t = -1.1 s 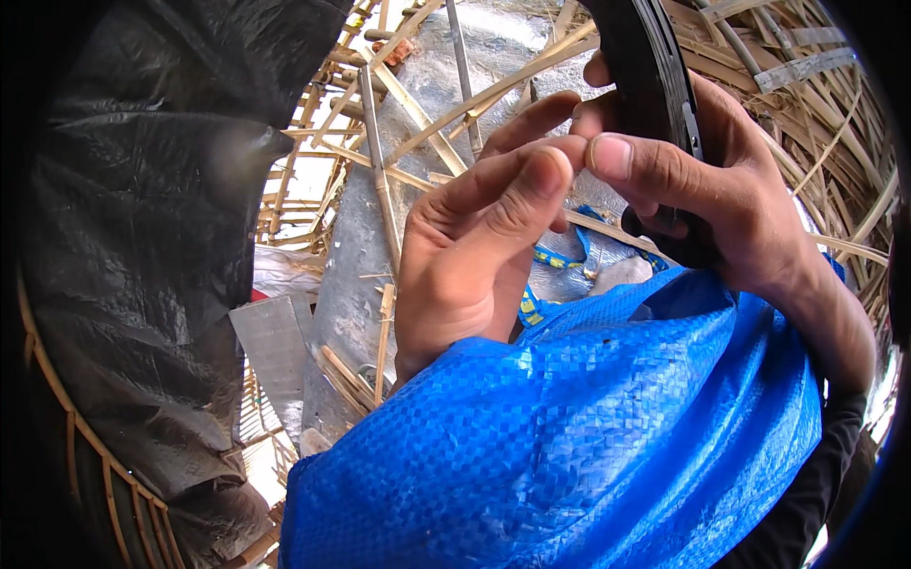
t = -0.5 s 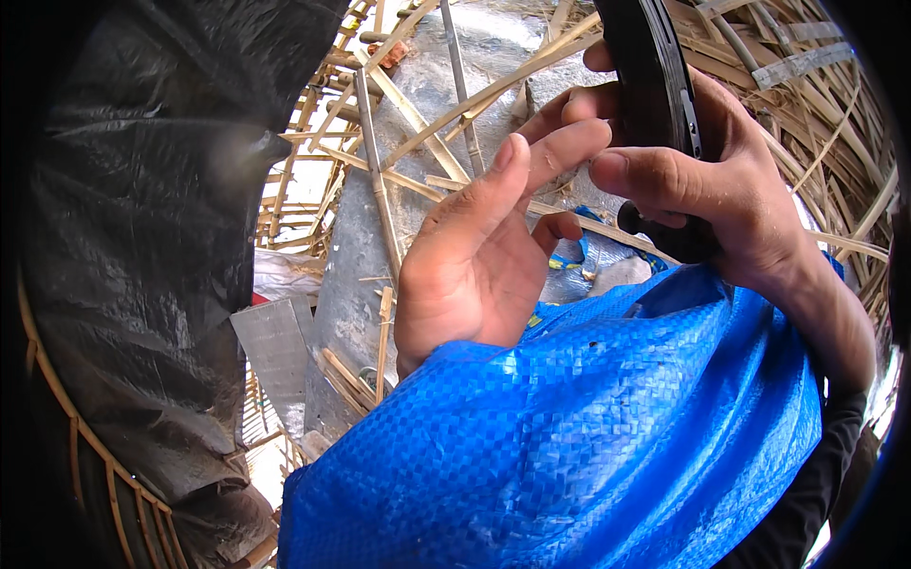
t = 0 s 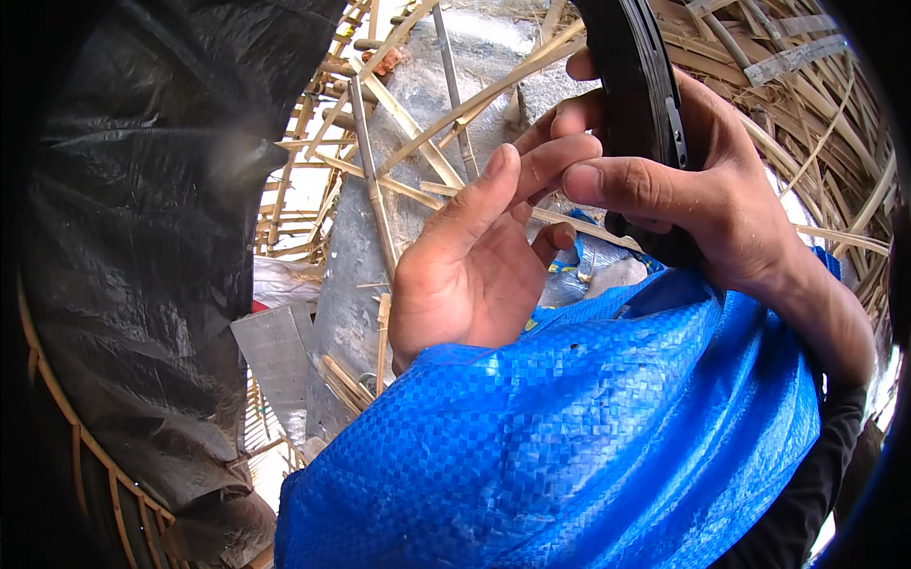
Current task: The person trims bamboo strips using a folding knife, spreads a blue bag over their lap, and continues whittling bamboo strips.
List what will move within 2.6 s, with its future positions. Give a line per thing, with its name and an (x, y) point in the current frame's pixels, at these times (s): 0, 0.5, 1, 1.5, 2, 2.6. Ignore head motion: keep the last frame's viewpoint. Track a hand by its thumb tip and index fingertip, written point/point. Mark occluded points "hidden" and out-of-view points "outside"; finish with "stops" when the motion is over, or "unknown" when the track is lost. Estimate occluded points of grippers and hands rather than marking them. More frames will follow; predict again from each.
black folding knife: (643, 107) (649, 99) (663, 61) (663, 60) (666, 53) (756, 56)
frame of joined bamboo strips: (406, 139) (406, 139) (406, 139) (269, 158) (136, 178) (325, 141)
left hand: (467, 151)/(558, 121) (511, 150)/(572, 119) (376, 203)/(348, 230) (386, 197)/(387, 224) (289, 144)/(282, 183) (416, 149)/(399, 164)
right hand: (584, 205)/(576, 77) (601, 148)/(578, 72) (627, 72)/(633, 79) (628, 70)/(634, 73) (635, 71)/(640, 63) (725, 43)/(724, 42)

